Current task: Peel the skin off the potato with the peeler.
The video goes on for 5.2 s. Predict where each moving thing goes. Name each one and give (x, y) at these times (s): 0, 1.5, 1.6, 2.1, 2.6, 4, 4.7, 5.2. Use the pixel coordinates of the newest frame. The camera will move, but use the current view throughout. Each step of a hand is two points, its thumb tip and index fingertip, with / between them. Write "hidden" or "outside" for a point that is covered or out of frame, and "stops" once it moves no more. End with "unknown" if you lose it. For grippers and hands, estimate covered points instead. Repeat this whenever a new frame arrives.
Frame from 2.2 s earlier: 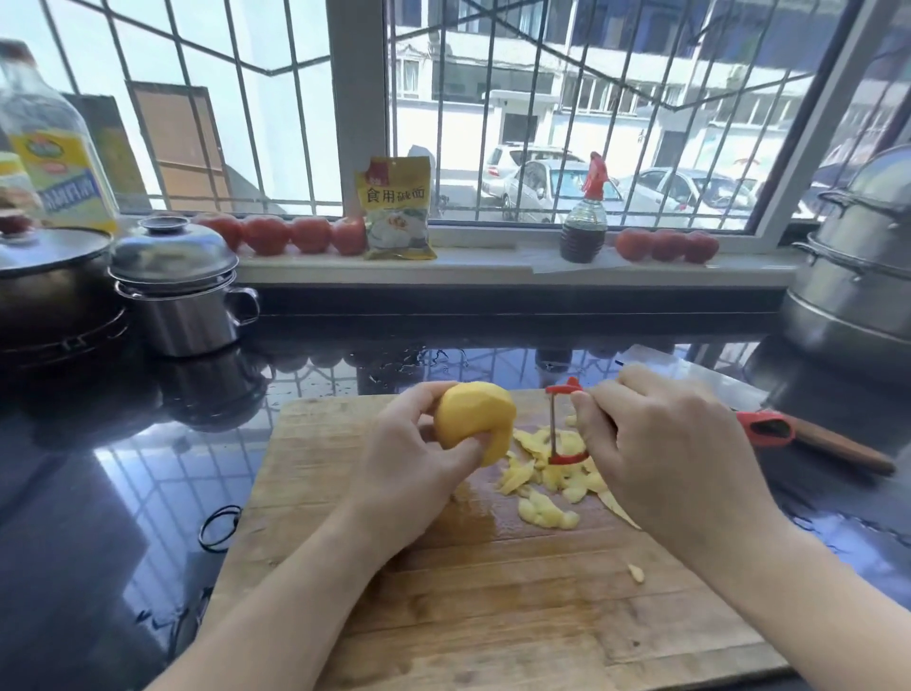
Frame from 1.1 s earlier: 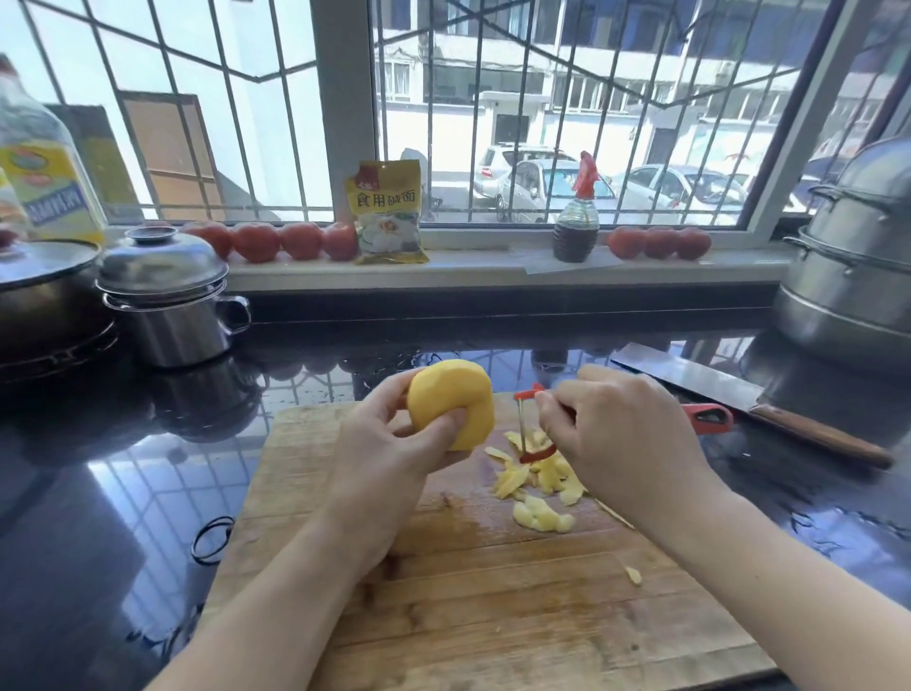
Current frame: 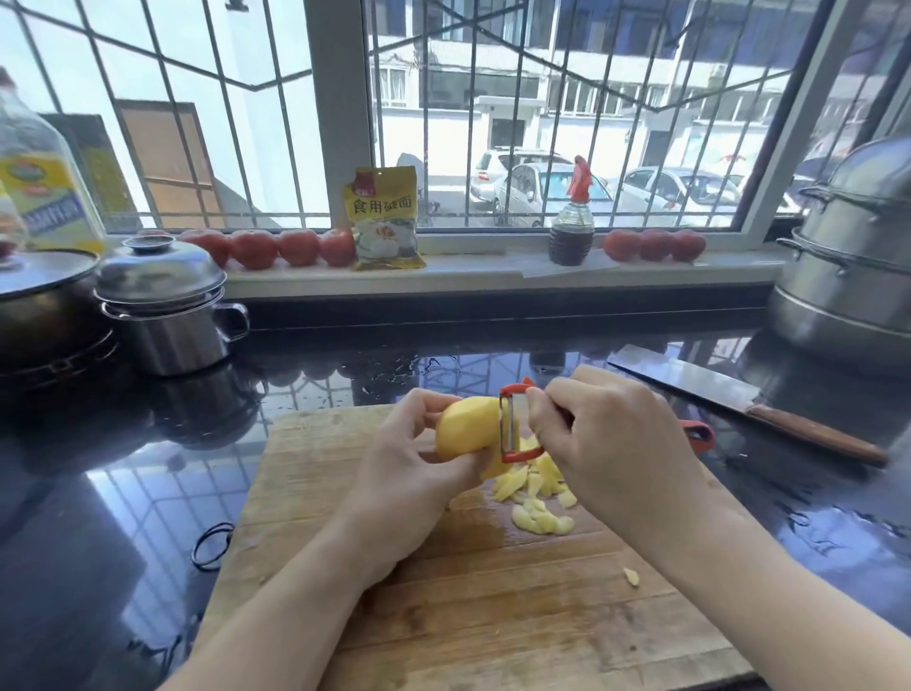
yellow potato: (471, 432) (444, 421) (444, 424) (452, 434) (455, 426) (471, 448) (468, 439) (457, 439)
red peeler: (598, 429) (628, 448) (632, 441) (567, 443) (559, 456) (603, 419) (596, 459) (596, 419)
left hand: (497, 454)/(475, 417) (406, 387)/(456, 397) (410, 380)/(464, 403) (445, 398)/(475, 401) (440, 395)/(473, 384) (451, 412)/(498, 429) (463, 407)/(489, 409) (434, 385)/(489, 426)
right hand: (536, 383)/(564, 440) (556, 395)/(573, 448) (563, 393)/(584, 447) (494, 387)/(521, 434) (496, 379)/(518, 429) (538, 372)/(577, 427) (509, 406)/(541, 443) (529, 381)/(575, 429)

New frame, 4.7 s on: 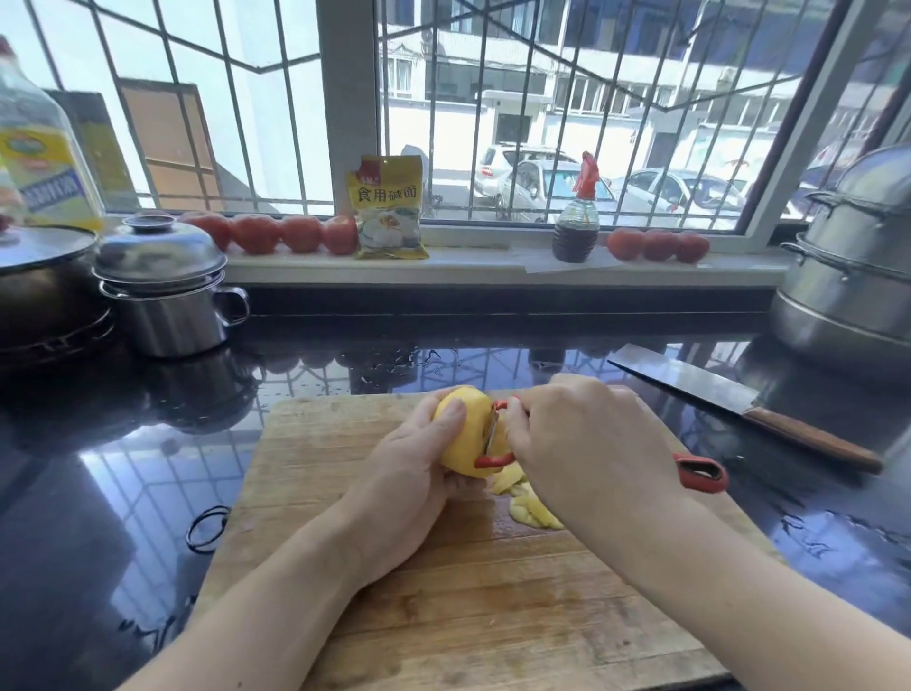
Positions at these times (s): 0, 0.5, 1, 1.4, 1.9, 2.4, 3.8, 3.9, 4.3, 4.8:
yellow potato: (468, 430) (458, 430) (465, 430) (463, 457) (465, 466) (475, 462) (454, 427) (459, 428) (463, 431) (468, 438)
red peeler: (598, 454) (600, 414) (566, 437) (556, 420) (550, 415) (583, 392) (559, 509) (560, 497) (562, 490) (581, 503)
left hand: (466, 398)/(490, 402) (437, 375)/(490, 419) (438, 363)/(517, 404) (460, 396)/(506, 442) (460, 397)/(512, 449) (458, 395)/(509, 448) (439, 387)/(478, 394) (441, 389)/(475, 388) (445, 397)/(476, 382) (456, 401)/(482, 388)
right hand: (512, 399)/(543, 436) (533, 374)/(577, 424) (505, 398)/(541, 444) (488, 398)/(547, 432) (466, 412)/(521, 430) (495, 398)/(554, 421) (492, 436)/(512, 473) (493, 426)/(509, 458) (488, 411)/(513, 456) (492, 427)/(521, 472)

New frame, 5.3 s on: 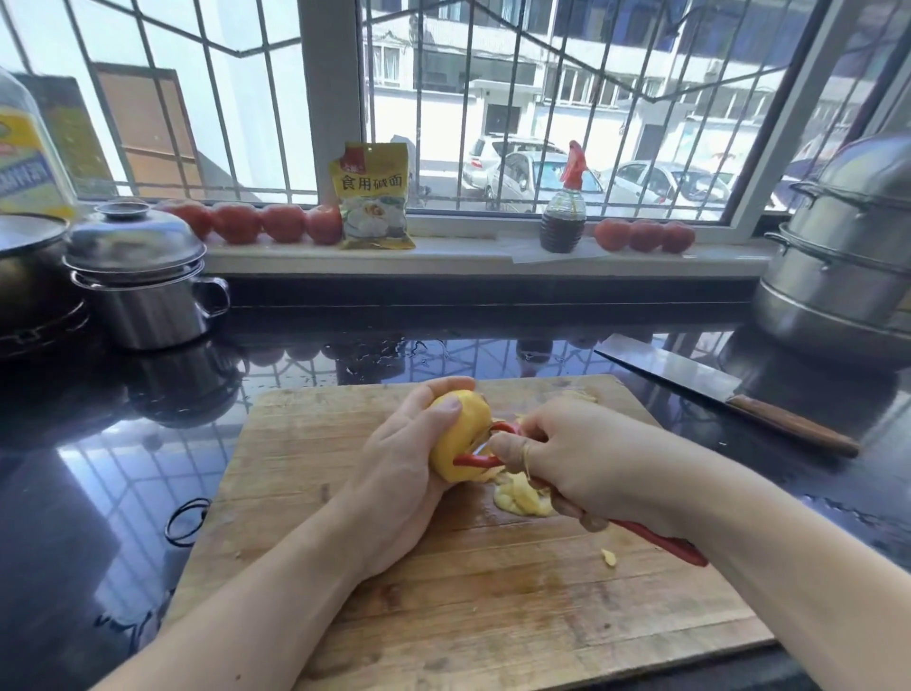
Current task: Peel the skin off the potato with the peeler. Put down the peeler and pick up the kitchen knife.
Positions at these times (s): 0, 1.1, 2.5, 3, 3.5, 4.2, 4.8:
yellow potato: (461, 435) (445, 450) (406, 418) (426, 435) (437, 439) (421, 419) (435, 432)
red peeler: (581, 499) (604, 447) (741, 456) (723, 425) (737, 420) (530, 351) (530, 351)
wooden-handled kitchen cleaver: (722, 389) (722, 389) (722, 389) (722, 389) (722, 389) (722, 389) (733, 365)
left hand: (456, 401)/(480, 385) (449, 407)/(479, 432) (400, 399)/(409, 374) (419, 416)/(433, 394) (426, 420)/(440, 400) (409, 411)/(422, 395) (411, 419)/(427, 398)
right hand: (487, 439)/(525, 479) (561, 386)/(568, 413) (671, 449)/(705, 471) (684, 417)/(703, 427) (682, 412)/(705, 429) (536, 324)/(531, 322) (760, 368)/(746, 364)

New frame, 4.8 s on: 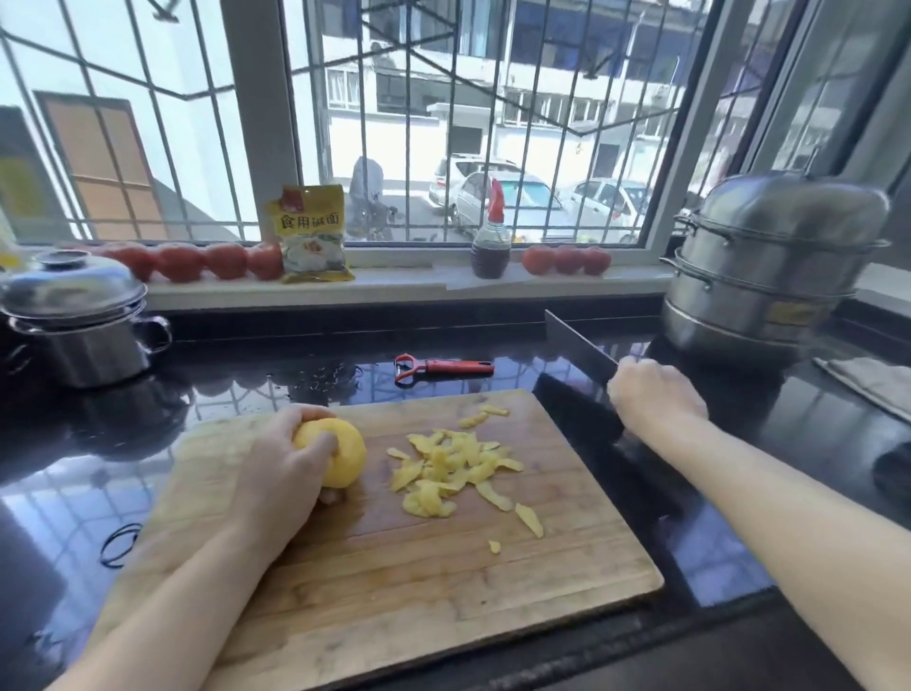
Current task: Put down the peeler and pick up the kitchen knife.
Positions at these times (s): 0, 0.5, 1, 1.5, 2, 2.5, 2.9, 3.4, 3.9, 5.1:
yellow potato: (335, 450) (246, 477) (192, 534) (199, 542) (204, 544) (247, 550) (241, 495) (330, 534) (327, 542) (327, 542)
wooden-handled kitchen cleaver: (616, 376) (564, 469) (443, 539) (543, 463) (551, 490) (581, 489) (427, 544) (555, 461) (518, 447) (648, 440)
pile of potato peels: (451, 466) (451, 466) (451, 466) (489, 479) (517, 501) (482, 455) (528, 459) stops
left hand: (327, 440)/(341, 421) (219, 459)/(242, 449) (165, 521)/(191, 496) (179, 524)/(202, 498) (184, 525)/(209, 500) (236, 521)/(242, 499) (216, 474)/(229, 462) (314, 512)/(326, 495) (512, 531)/(542, 414) (509, 473)/(527, 382)
right hand: (639, 378)/(632, 375) (575, 458)/(580, 470) (442, 508)/(460, 521) (566, 450)/(568, 464) (564, 466)/(571, 482) (590, 473)/(615, 506) (435, 530)/(445, 563) (565, 448)/(576, 477) (531, 438)/(518, 462) (658, 427)/(657, 451)

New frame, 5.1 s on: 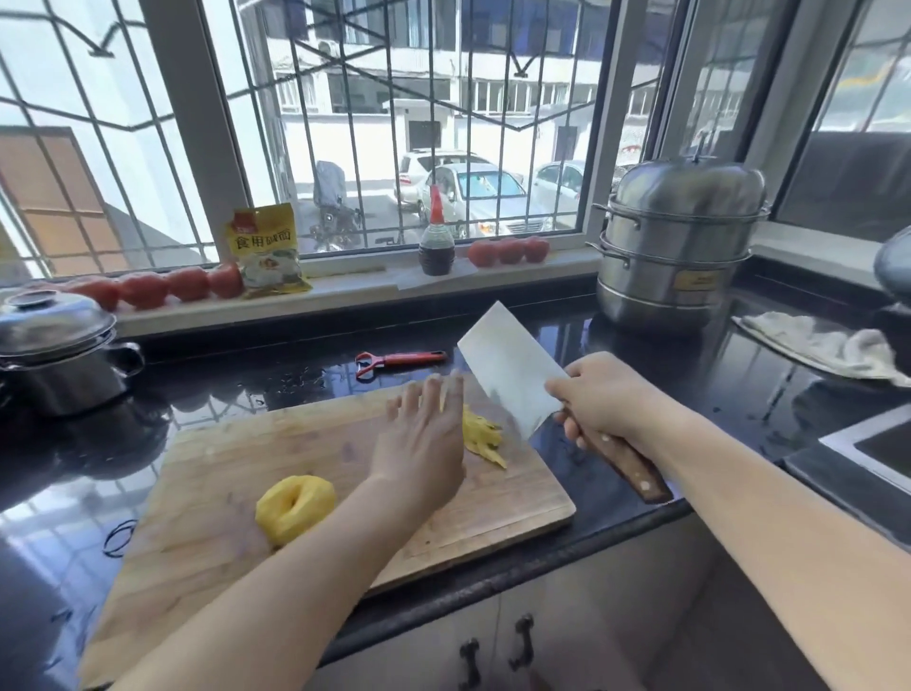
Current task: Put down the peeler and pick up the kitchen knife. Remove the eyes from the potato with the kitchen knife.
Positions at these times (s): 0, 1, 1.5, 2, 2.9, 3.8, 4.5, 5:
wooden-handled kitchen cleaver: (548, 398) (546, 383) (429, 429) (398, 440) (361, 458) (348, 473) (340, 465) (340, 459)
left hand: (446, 440)/(453, 363) (446, 420)/(458, 416) (229, 480)/(245, 464) (330, 541)/(286, 495) (321, 535)/(297, 497) (321, 530)/(288, 511) (320, 535)/(301, 495) (318, 538)/(306, 487)
right hand: (556, 386)/(556, 406) (564, 370)/(555, 391) (429, 412)/(426, 433) (390, 415)/(381, 422) (355, 426)/(348, 443) (345, 439)/(342, 460) (342, 438)/(333, 458) (341, 434)/(333, 446)

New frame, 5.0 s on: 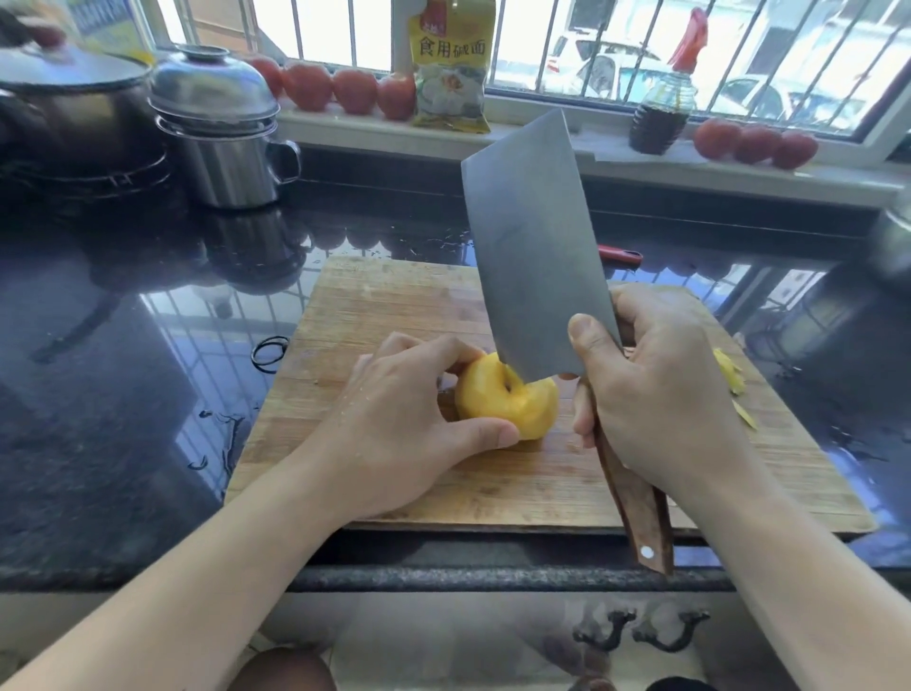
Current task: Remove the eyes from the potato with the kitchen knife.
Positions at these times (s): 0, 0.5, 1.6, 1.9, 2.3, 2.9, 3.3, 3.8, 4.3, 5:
yellow potato: (507, 398) (509, 377) (536, 366) stops
wooden-handled kitchen cleaver: (572, 342) (627, 330) (642, 347) (638, 354) (635, 356) (631, 354) (619, 349) (622, 348) (618, 349) (613, 341)
left hand: (530, 439)/(501, 365) (486, 386)/(490, 317) (569, 407)/(523, 343) (572, 408)/(522, 352) (572, 407)/(518, 354) (573, 411)/(527, 351) (571, 412)/(528, 352) (572, 413)/(525, 354) (570, 410)/(526, 353) (558, 402)/(532, 336)
right hand: (582, 308)/(568, 322) (635, 290)/(615, 296) (657, 299)/(630, 308) (653, 308)/(624, 318) (656, 315)/(632, 328) (652, 318)/(630, 332) (643, 316)/(618, 328) (645, 315)/(622, 333) (641, 316)/(620, 332) (627, 303)/(606, 315)

